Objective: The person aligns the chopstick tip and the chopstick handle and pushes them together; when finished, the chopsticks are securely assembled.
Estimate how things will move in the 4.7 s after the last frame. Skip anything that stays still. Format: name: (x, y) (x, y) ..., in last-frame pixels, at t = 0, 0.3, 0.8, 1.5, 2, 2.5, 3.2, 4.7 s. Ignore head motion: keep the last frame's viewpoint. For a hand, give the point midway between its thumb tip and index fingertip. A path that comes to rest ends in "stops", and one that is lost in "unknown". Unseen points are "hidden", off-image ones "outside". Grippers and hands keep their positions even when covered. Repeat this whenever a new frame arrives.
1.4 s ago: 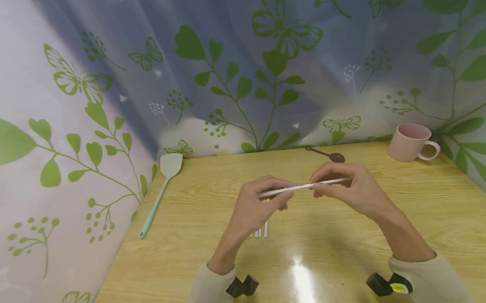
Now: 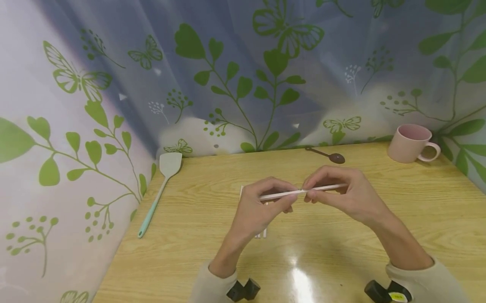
white chopstick handle: (279, 194) (280, 195) (281, 196) (275, 193) (282, 192) (281, 209) (279, 222) (272, 222)
white chopstick tip: (324, 188) (324, 189) (323, 190) (322, 185) (317, 172) (300, 177) (284, 191) (270, 197)
left hand: (293, 192) (294, 192) (294, 192) (283, 187) (268, 196) (274, 219) (277, 228) (275, 230)
right hand: (306, 189) (305, 190) (303, 191) (313, 184) (312, 171) (298, 169) (283, 181) (271, 185)

